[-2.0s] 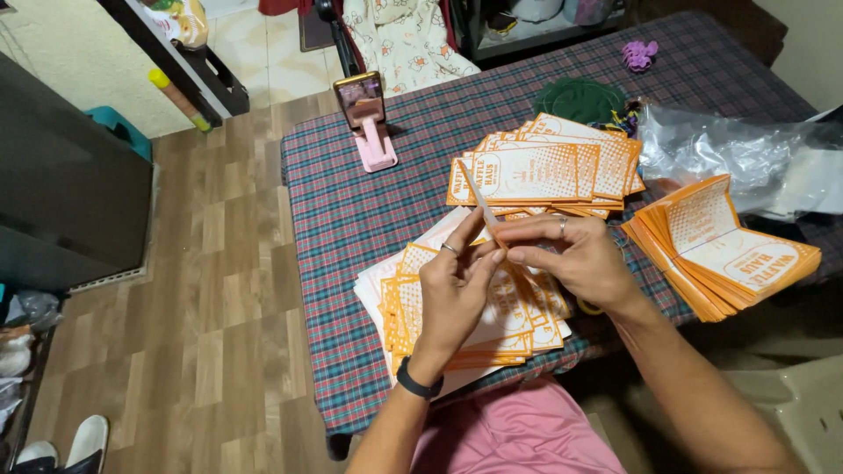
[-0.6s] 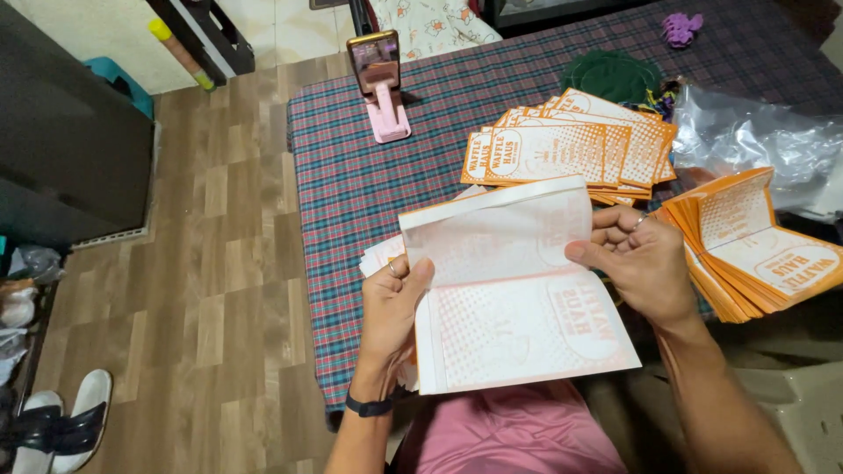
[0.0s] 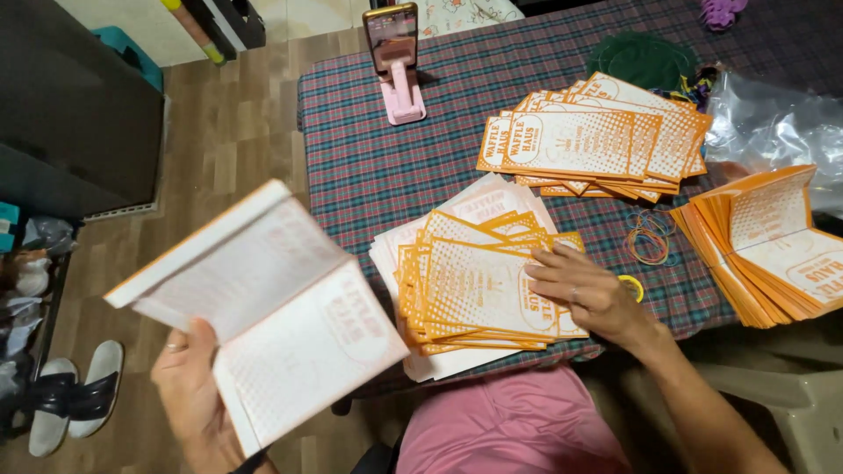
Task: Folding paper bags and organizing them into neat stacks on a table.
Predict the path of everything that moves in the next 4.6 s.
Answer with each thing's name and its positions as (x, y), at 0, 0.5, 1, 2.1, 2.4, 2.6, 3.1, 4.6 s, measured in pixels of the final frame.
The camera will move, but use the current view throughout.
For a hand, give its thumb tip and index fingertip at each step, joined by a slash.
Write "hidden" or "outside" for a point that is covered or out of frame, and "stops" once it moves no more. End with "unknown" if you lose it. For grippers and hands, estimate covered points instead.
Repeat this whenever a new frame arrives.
orange and white paper bag bundle: (270, 316) (483, 331) (345, 325) (508, 286) (400, 312) (278, 307) (473, 340) (503, 285)
orange and white paper bag bundle: (569, 144) (569, 144) (569, 144) (569, 144) (569, 144) (569, 144) (569, 144) (564, 216)
left hand: (201, 318)/(213, 309) (410, 303)/(422, 292) (285, 317)/(293, 310) (432, 278)/(414, 310) (344, 287)/(351, 304) (200, 313)/(203, 354) (390, 289)/(396, 298) (579, 279)/(555, 219)
right hand: (562, 288)/(533, 289) (550, 288)/(556, 270) (598, 256)/(604, 239) (585, 256)/(591, 229) (601, 240)/(616, 221) (600, 273)/(602, 257) (585, 311)/(559, 263) (556, 254)/(561, 225)

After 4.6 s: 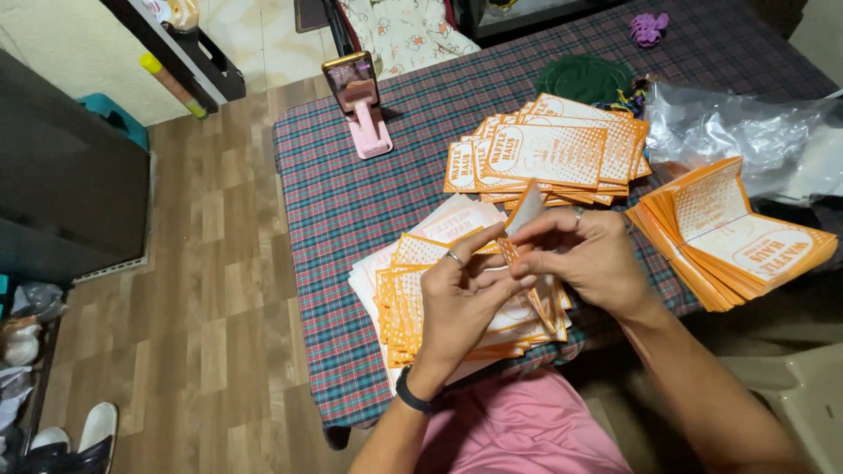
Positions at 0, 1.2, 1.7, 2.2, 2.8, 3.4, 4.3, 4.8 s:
orange and white paper bag bundle: (523, 226) (513, 297) (493, 301) (293, 325) (455, 323) (287, 339) (393, 336) (362, 306)
left hand: (535, 282)/(507, 230) (443, 293)/(455, 282) (414, 293)/(422, 283) (229, 334)/(233, 341) (383, 320)/(388, 318) (221, 355)/(222, 356) (335, 329)/(334, 345) (293, 321)/(289, 314)
right hand: (512, 262)/(515, 235) (555, 258)/(577, 216) (546, 268)/(558, 237) (557, 259)/(558, 244) (510, 290)/(523, 271) (541, 278)/(530, 266) (544, 264)/(547, 249) (524, 274)/(508, 277)

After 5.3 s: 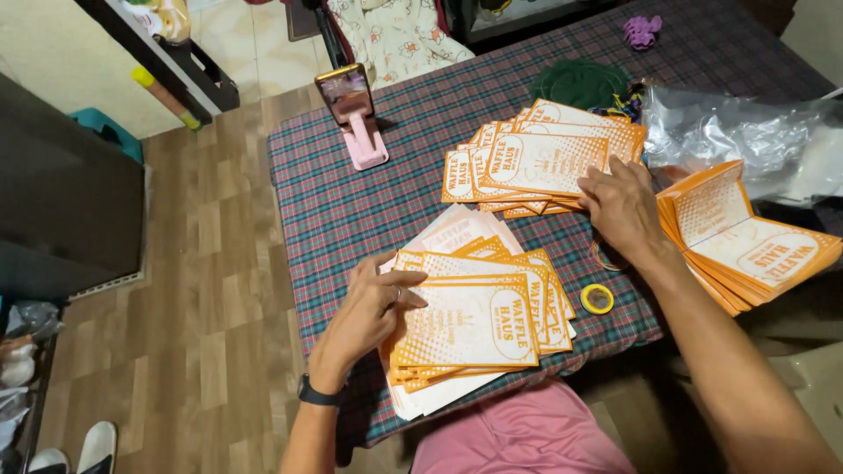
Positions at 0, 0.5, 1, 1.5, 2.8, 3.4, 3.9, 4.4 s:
orange and white paper bag bundle: (547, 162) (464, 201) (491, 242) (499, 279) (341, 336) (448, 369) (375, 366) (362, 363)
orange and white paper bag: hidden hidden hidden hidden hidden hidden (493, 328) (478, 310)
left hand: (397, 299)/(420, 310) (511, 254)/(473, 200) (496, 278)/(462, 217) (483, 284)/(487, 230) (286, 334)/(292, 337) (371, 345)/(382, 333) (318, 354)/(327, 361) (288, 362)/(284, 384)
right hand: (578, 200)/(578, 184) (502, 239)/(501, 218) (510, 294)/(500, 257) (521, 292)/(504, 285) (575, 258)/(583, 246) (514, 332)/(518, 294) (543, 282)/(541, 264) (520, 305)/(498, 296)

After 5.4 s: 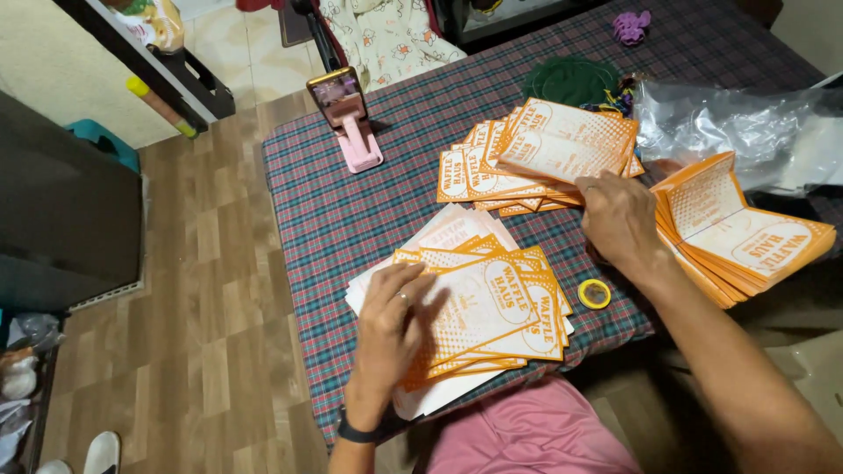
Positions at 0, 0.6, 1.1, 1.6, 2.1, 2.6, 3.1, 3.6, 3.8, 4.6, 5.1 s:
orange and white paper bag bundle: (472, 311) (492, 318) hidden hidden hidden hidden hidden hidden hidden hidden hidden
orange and white paper bag bundle: (564, 145) (472, 217) (498, 260) (491, 277) (448, 315) (342, 365) (463, 348) (287, 377) (359, 375) (341, 361) (423, 372)
left hand: (424, 295)/(438, 276) (470, 264)/(452, 222) (483, 287)/(486, 250) (404, 277)/(408, 280) (374, 310)/(379, 306) (276, 366)/(276, 356) (389, 346)/(387, 327) (232, 398)/(225, 399) (298, 382)/(293, 369) (287, 380)/(282, 371) (355, 370)/(350, 362)
right hand: (593, 199)/(578, 188) (497, 281)/(491, 260) (481, 316)/(474, 292) (546, 240)/(562, 214) (544, 256)/(543, 235) (525, 298)/(509, 302) (527, 302)/(529, 275) (542, 292)/(527, 292) (531, 298)/(511, 304) (564, 264)/(569, 248) (518, 310)/(504, 287)

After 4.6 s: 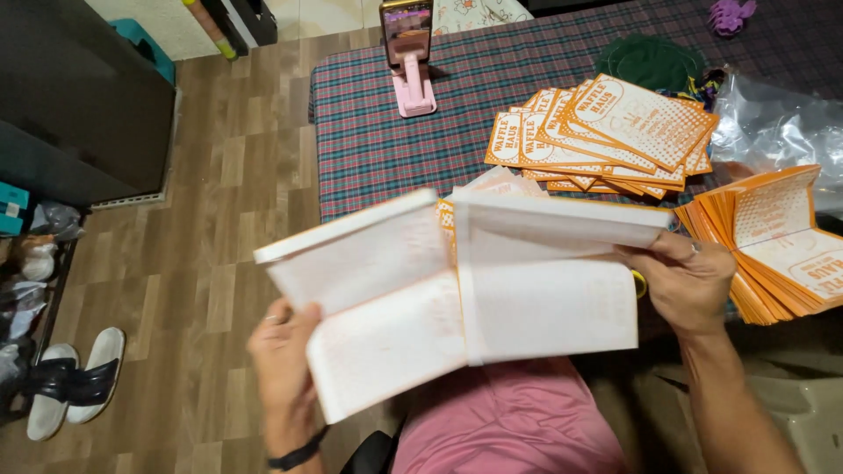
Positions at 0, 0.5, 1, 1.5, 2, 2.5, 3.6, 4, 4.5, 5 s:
orange and white paper bag bundle: (371, 300) (454, 326) (488, 326) (338, 319) (485, 327) (323, 310) (528, 267) (533, 255) (533, 269) (533, 269)
orange and white paper bag bundle: (643, 121) (643, 121) (643, 121) (643, 121) (643, 121) (643, 121) (643, 121) (644, 120) (566, 133) (539, 166)
left hand: (315, 307)/(312, 298) (384, 311)/(379, 303) (409, 311)/(410, 296) (278, 326)/(274, 320) (412, 313)/(412, 299) (267, 324)/(259, 317) (443, 238)/(463, 237) (475, 251)/(476, 232) (595, 237)/(585, 172) (552, 245)/(531, 186)
right hand: (618, 249)/(627, 234) (563, 284)/(552, 259) (569, 282)/(567, 257) (564, 291)/(549, 284) (551, 288)/(560, 264) (628, 257)/(610, 246) (581, 267)/(577, 251) (655, 169)/(664, 133) (597, 173)/(595, 150) (553, 244)/(554, 232)

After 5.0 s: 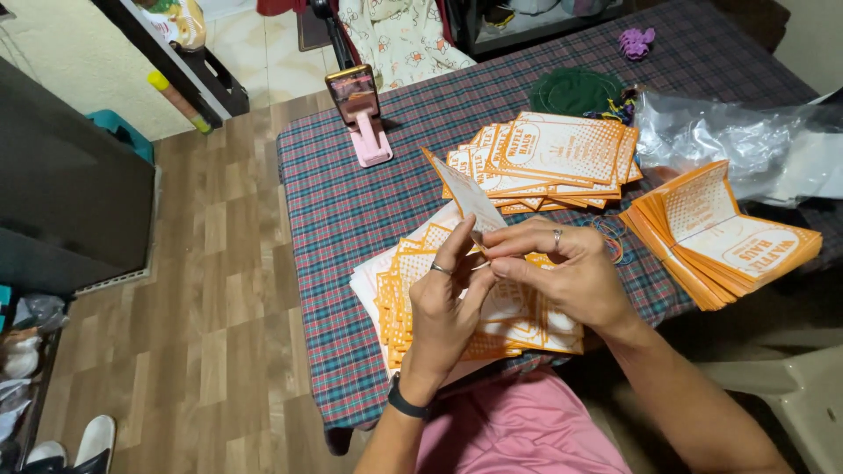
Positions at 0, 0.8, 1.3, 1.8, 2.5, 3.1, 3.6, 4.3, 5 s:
orange and white paper bag bundle: (468, 200) (483, 250) (504, 250) (508, 302) (290, 329) (459, 332) (318, 338) (486, 293) (512, 293)
orange and white paper bag bundle: (564, 149) (564, 149) (564, 149) (564, 149) (564, 149) (564, 149) (564, 149) (567, 143) (472, 184)
left hand: (494, 268)/(465, 218) (477, 277)/(452, 222) (464, 282)/(476, 247) (422, 295)/(428, 294) (232, 353)/(233, 353) (390, 331)/(387, 346) (251, 344)/(250, 363) (414, 275)/(442, 274) (513, 250)/(485, 191)
right hand: (493, 267)/(490, 256) (502, 291)/(494, 278) (516, 316)/(497, 290) (563, 259)/(575, 245) (552, 290)/(544, 275) (521, 302)/(532, 290) (559, 285)/(555, 264) (598, 186)/(591, 175) (528, 207)/(502, 192)

